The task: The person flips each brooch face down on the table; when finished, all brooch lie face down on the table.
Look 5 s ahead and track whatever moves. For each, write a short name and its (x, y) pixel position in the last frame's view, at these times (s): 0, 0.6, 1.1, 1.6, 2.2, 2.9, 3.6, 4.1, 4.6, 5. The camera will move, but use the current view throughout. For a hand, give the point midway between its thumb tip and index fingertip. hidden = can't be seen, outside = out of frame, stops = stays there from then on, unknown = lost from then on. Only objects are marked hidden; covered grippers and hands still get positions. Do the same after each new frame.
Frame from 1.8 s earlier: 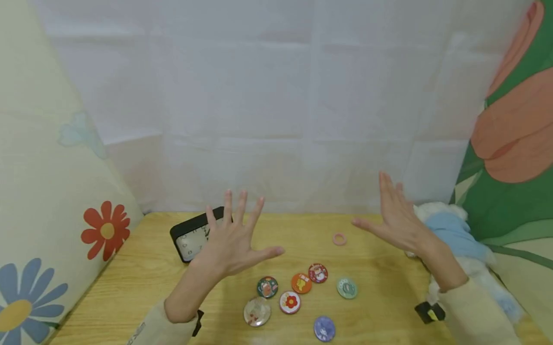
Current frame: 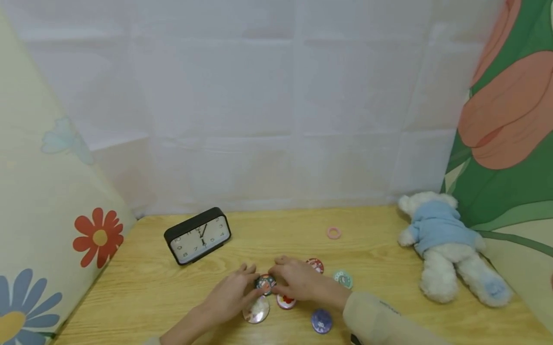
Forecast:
dark teal patterned brooch: (265, 285) (266, 286) (266, 278) (267, 276) stops
left hand: (246, 280) (248, 279) (248, 276) (249, 272) (249, 270) (249, 270) (248, 268) stops
right hand: (253, 278) (251, 282) (251, 275) (251, 271) (251, 270) (251, 268) (256, 268) (250, 263) (249, 264) (250, 268)

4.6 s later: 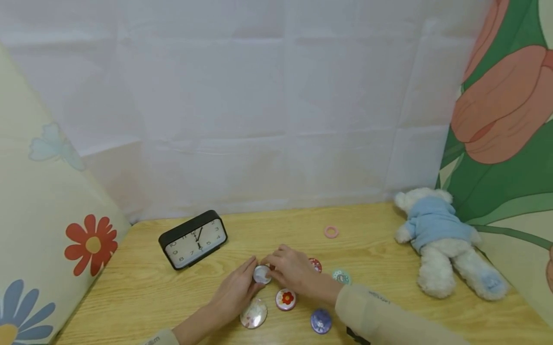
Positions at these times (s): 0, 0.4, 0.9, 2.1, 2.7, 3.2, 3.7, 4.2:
left hand: (244, 268) (243, 268) (244, 269) (248, 266) (278, 271) stops
right hand: (246, 267) (248, 271) (251, 270) (264, 269) (284, 276) (280, 276) (277, 270) (278, 270)

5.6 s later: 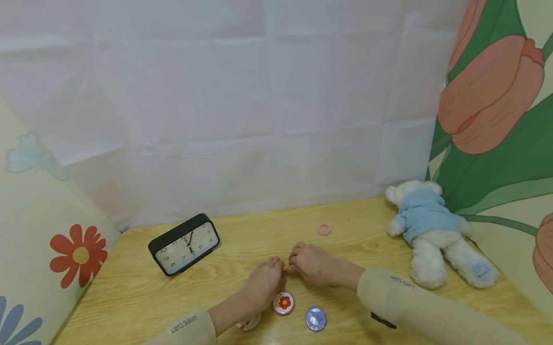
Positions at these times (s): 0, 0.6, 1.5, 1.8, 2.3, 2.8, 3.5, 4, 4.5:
left hand: (266, 271) (264, 266) (265, 268) (265, 268) (265, 271) (267, 267) (288, 264) stops
right hand: (272, 266) (274, 262) (268, 264) (269, 266) (271, 268) (272, 267) (292, 264) stops

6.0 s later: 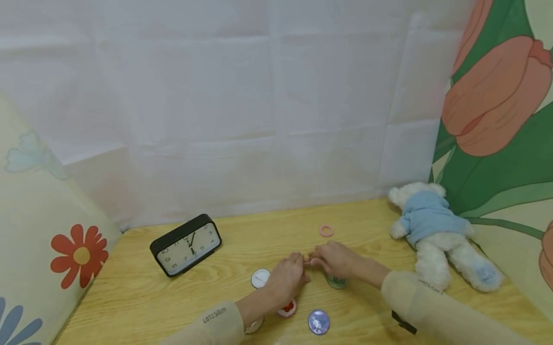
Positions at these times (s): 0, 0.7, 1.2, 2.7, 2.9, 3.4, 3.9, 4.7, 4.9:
left hand: (288, 270) (288, 269) (289, 268) (296, 248) (298, 251) (306, 266) (311, 281) (311, 275) (312, 274)
right hand: (292, 258) (290, 257) (293, 268) (307, 240) (307, 244) (313, 256) (323, 278) (320, 273) (320, 273)

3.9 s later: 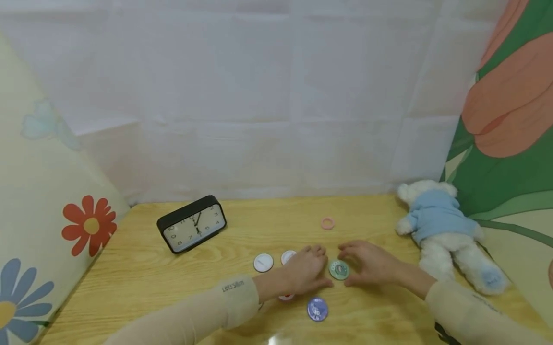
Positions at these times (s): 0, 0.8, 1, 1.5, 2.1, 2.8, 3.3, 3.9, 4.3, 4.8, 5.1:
left hand: (312, 270) (313, 264) (313, 264) (313, 263) (313, 261) (313, 263) (312, 265) (294, 281) (289, 300) (298, 302) (299, 300)
right hand: (324, 268) (321, 263) (321, 263) (322, 261) (324, 253) (322, 261) (323, 262) (317, 283) (310, 302) (306, 306) (304, 302)

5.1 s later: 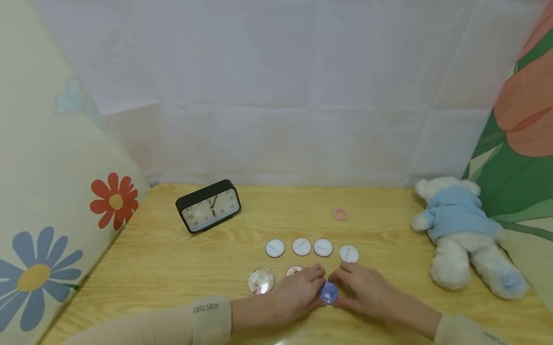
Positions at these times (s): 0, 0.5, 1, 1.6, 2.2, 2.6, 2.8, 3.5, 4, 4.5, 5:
left hand: (307, 287) (308, 286) (308, 286) (308, 286) (307, 283) (307, 283) (308, 282) (308, 283) (302, 274) (276, 274) (277, 275)
right hand: (313, 290) (312, 290) (313, 290) (312, 290) (316, 284) (313, 281) (313, 279) (312, 286) (313, 283) (295, 275) (285, 277)

